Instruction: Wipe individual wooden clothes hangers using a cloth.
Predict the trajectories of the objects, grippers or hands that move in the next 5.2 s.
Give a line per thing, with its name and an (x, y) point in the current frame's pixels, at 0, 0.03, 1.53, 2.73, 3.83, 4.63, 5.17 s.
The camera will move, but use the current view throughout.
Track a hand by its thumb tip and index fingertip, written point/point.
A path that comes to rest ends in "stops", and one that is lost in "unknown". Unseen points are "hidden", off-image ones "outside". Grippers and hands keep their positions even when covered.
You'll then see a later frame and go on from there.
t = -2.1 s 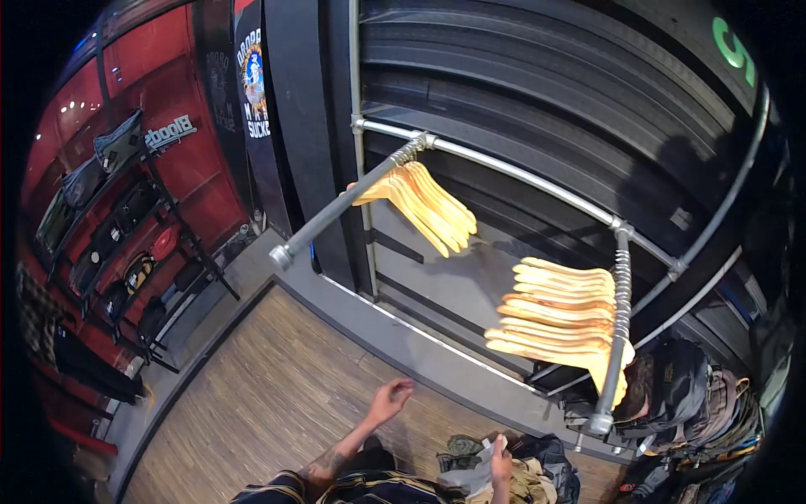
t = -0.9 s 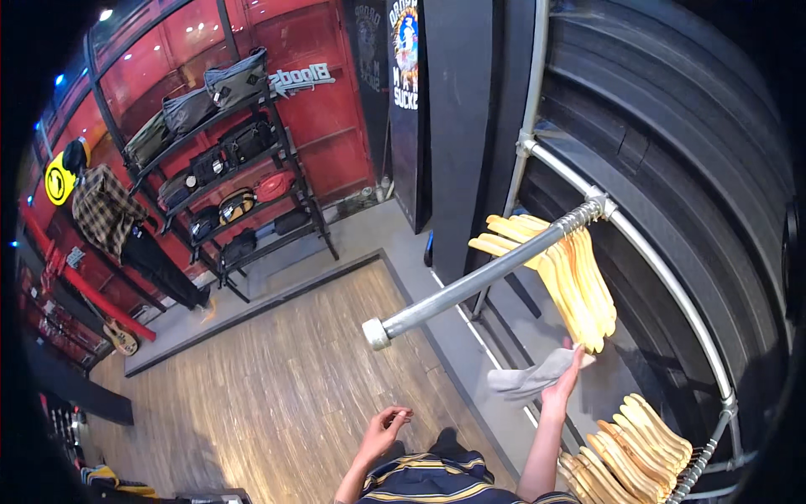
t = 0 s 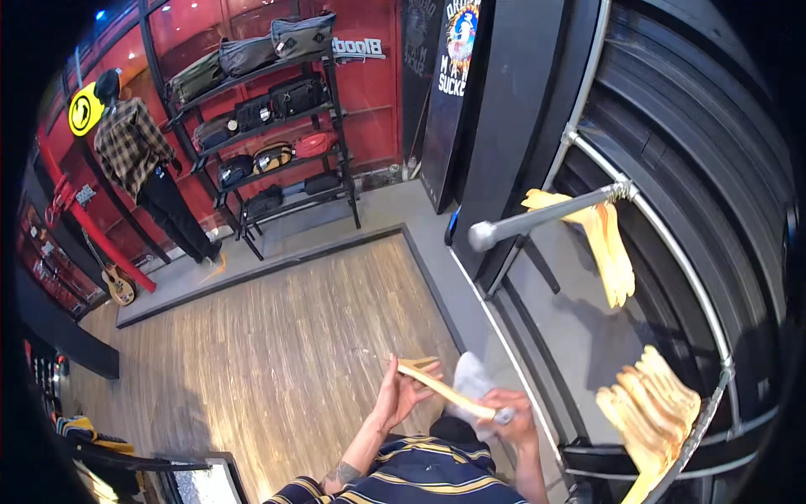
grey cloth: (475, 384) (456, 398) outside outside outside outside outside
wooden hanger: (422, 374) (408, 383) outside outside outside outside outside
left hand: (393, 356)/(427, 359) (389, 365)/(418, 368) outside outside outside outside outside
right hand: (474, 420)/(475, 405) (457, 436)/(458, 417) outside outside outside outside outside

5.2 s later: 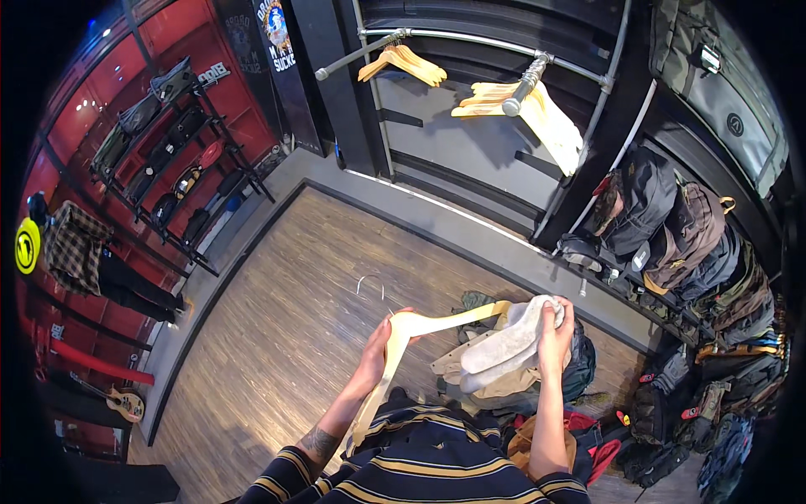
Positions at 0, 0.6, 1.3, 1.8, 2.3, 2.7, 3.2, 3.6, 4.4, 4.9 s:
grey cloth: (514, 340) (517, 321) (520, 309) (503, 302) (459, 302) (447, 358) (457, 405) (456, 396) (452, 379) (483, 311)
wooden hanger: (403, 325) (397, 326) (407, 322) (408, 311) (446, 301) (434, 277) (430, 292) (411, 283) (444, 297) (448, 307)
left hand: (386, 319)/(409, 310) (380, 322)/(403, 313) (389, 316)/(415, 306) (389, 306)/(416, 299) (433, 278)/(461, 266) (413, 271)/(431, 254) (407, 286)/(426, 273) (391, 278)/(410, 263) (420, 289)/(445, 275) (426, 296)/(459, 282)
right hand: (550, 304)/(552, 301) (540, 319)/(546, 296) (529, 310)/(542, 295) (502, 304)/(517, 286) (451, 320)/(460, 299) (444, 379)/(454, 350) (455, 423)/(461, 391) unknown

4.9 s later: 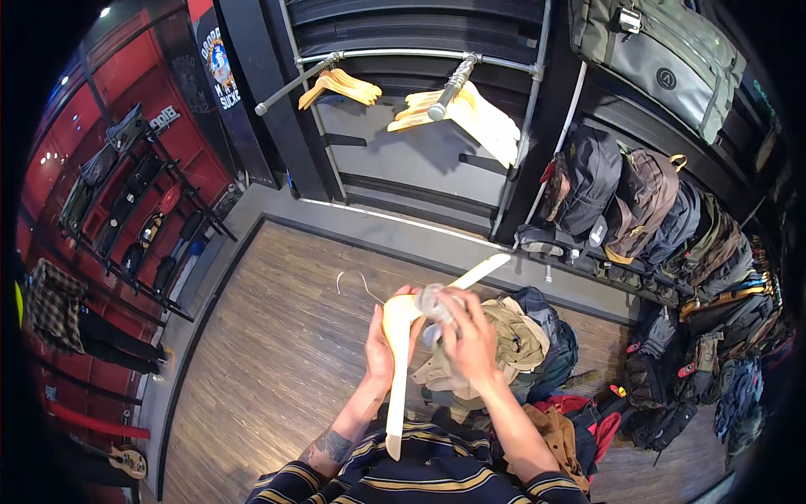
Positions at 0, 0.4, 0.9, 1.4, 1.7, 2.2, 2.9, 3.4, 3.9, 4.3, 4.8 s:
grey cloth: (433, 310) (497, 304) (497, 303) (467, 313) (435, 323) (416, 330) (468, 297) (478, 308) (415, 319) (422, 316) (431, 318)
wooden hanger: (399, 312) (393, 320) (394, 322) (401, 316) (402, 313) (411, 301) (403, 310) (402, 311) (407, 299) (414, 295) (415, 304)
right hand: (445, 321)/(439, 294) (500, 281)/(505, 259) (500, 287)/(507, 268) (465, 303)/(470, 282) (432, 326)/(434, 297) (423, 349)/(414, 319) (468, 305)/(466, 282) (480, 295)/(483, 275) (421, 344)/(412, 314) (426, 338)/(418, 306) (435, 338)/(432, 306)

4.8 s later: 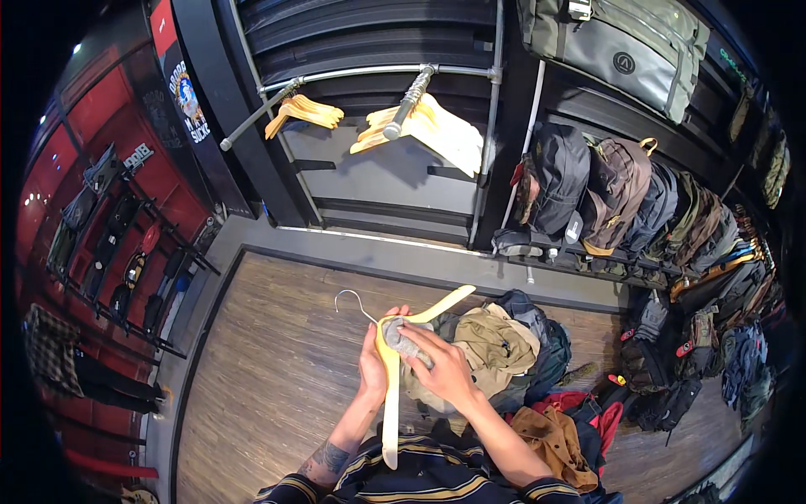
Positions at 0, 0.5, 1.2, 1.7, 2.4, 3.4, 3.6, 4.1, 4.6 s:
grey cloth: (403, 340) (469, 329) (487, 327) (459, 335) (392, 331) (457, 351) (482, 311) (415, 342) (402, 345)
wooden hanger: (387, 328) (390, 335) (381, 330) (392, 330) (384, 313) (349, 331) (366, 342) (399, 327) (394, 319)
left hand: (370, 325)/(397, 308) (369, 325)/(398, 312) (365, 319)/(394, 310) (372, 321)/(400, 311) (363, 311)/(387, 296) (331, 325)/(343, 327) (354, 335)/(376, 337) (372, 322)/(406, 311) (362, 315)/(400, 304)
right hand: (410, 359)/(403, 329) (465, 324)/(469, 302) (488, 309)/(495, 290) (456, 327)/(459, 304) (403, 345)/(393, 321) (470, 325)/(474, 306) (490, 300)/(492, 283) (427, 360)/(414, 336) (411, 357)/(399, 332)

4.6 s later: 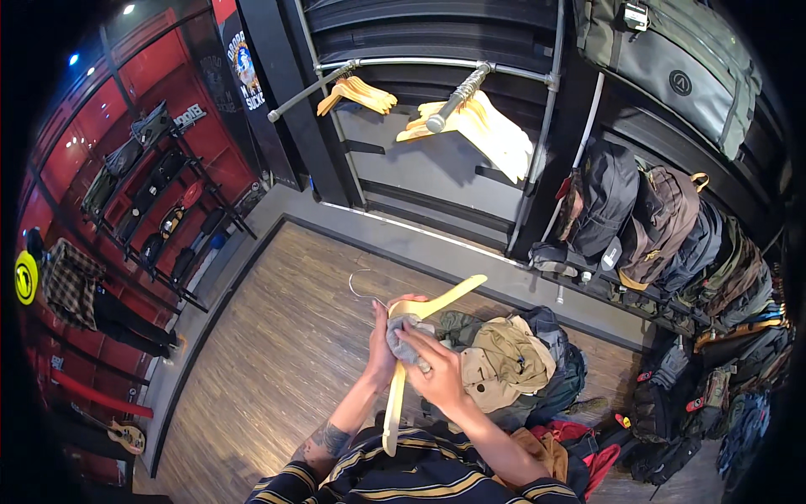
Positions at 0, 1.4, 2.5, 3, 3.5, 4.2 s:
grey cloth: (405, 340) (405, 386) (416, 366) (464, 312) (496, 244) (497, 284)
wooden hanger: (404, 312) (387, 302) (329, 242) (413, 197) (437, 142) (456, 129)
left hand: (372, 302)/(414, 299) (353, 296)/(386, 286) (343, 254)/(343, 251) (375, 212)/(373, 201) (403, 172)/(401, 164) (381, 155)/(370, 163)
right hand: (413, 354)/(405, 327) (418, 396)/(393, 386) (408, 335)/(412, 322) (486, 294)/(486, 285) (509, 221)/(510, 217) (512, 248)/(525, 259)

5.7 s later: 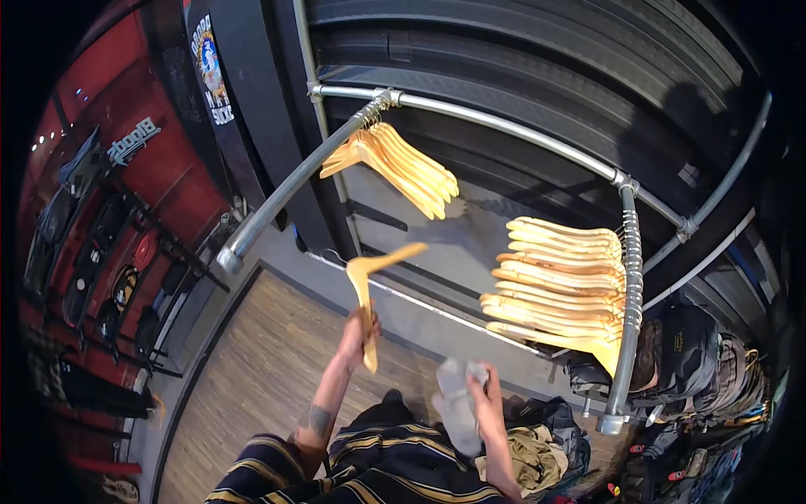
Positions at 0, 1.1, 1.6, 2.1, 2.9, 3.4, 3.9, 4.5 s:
grey cloth: (458, 403) outside outside outside outside outside outside outside
wooden hanger: (359, 270) outside outside outside outside outside outside outside
left hand: (364, 306)/(377, 303) outside outside outside outside outside outside outside
right hand: (468, 380)/(480, 363) outside/(362, 501) outside outside outside outside outside outside

